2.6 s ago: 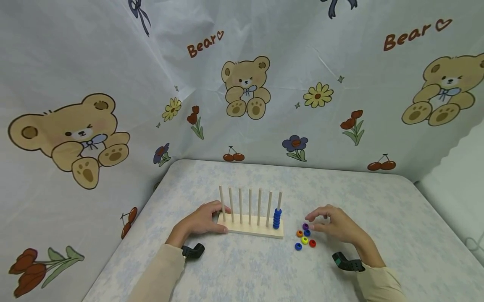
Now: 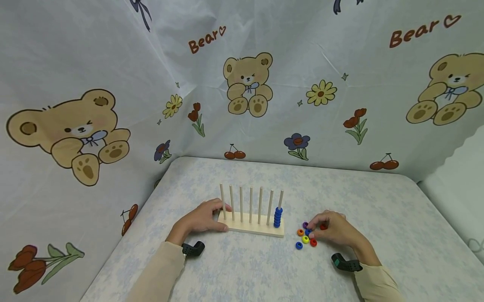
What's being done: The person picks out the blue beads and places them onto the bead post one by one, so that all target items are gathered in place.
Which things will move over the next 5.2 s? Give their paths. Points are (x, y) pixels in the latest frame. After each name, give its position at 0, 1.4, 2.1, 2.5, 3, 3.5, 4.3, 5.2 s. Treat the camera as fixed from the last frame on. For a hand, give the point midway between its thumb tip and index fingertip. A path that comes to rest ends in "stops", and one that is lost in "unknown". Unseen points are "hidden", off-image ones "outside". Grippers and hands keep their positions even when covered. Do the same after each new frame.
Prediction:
blue bead: (308, 232) (309, 228) (308, 222) (310, 216) (308, 214) (287, 217) stops
right hand: (312, 234) (313, 230) (313, 226) (314, 219) (314, 216) (313, 218) (305, 215) (297, 207)

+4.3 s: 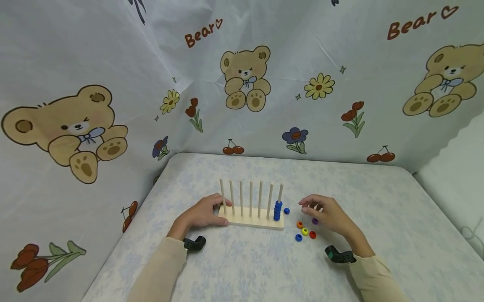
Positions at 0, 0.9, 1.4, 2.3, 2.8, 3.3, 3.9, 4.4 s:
blue bead: (287, 211) (287, 211) (287, 211) (287, 211) (286, 212) (286, 212) (287, 211) (289, 202)
right hand: (304, 209) (297, 201) (297, 203) (291, 210) (289, 213) (289, 215) (290, 214) (291, 204)

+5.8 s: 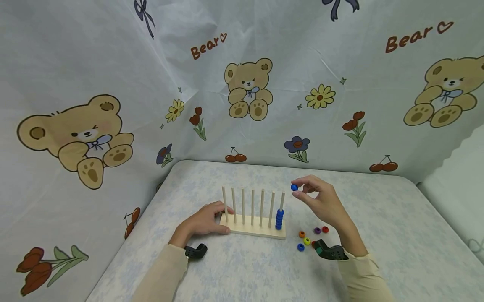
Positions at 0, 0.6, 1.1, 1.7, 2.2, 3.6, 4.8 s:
blue bead: (294, 187) (291, 185) (289, 186) (285, 187) (284, 190) (283, 193) (280, 209)
right hand: (297, 190) (294, 187) (292, 188) (287, 189) (285, 191) (284, 196) (283, 196)

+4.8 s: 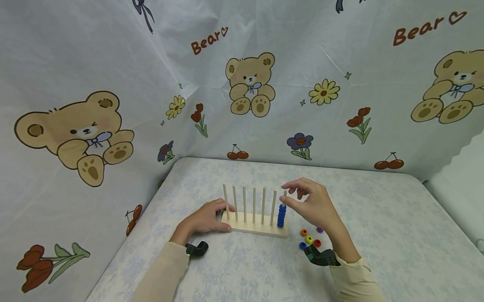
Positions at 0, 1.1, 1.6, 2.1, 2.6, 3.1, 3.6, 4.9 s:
right hand: (285, 195) (289, 191) (293, 195) (308, 206) (309, 219) (306, 233) (304, 241) (303, 252)

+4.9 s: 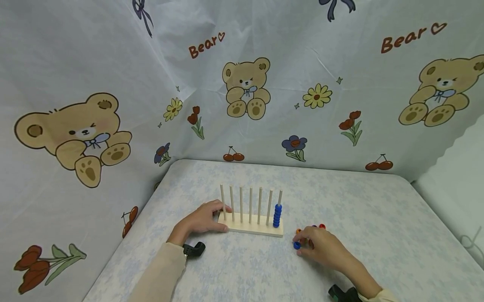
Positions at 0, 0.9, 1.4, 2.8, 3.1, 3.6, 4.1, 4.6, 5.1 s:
blue bead: (297, 245) (297, 245) (296, 245) (297, 214) (294, 211) (291, 201) (290, 191) (288, 187) (284, 185)
right hand: (299, 250) (300, 251) (299, 250) (299, 219) (297, 215) (295, 204) (294, 194) (292, 190) (287, 188)

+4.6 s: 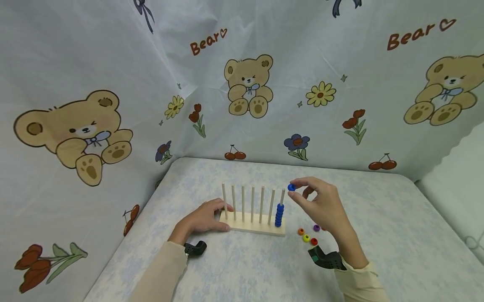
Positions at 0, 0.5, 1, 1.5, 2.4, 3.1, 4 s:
blue bead: (291, 187) (287, 186) (285, 185) (285, 186) (284, 189) (283, 191) (282, 203)

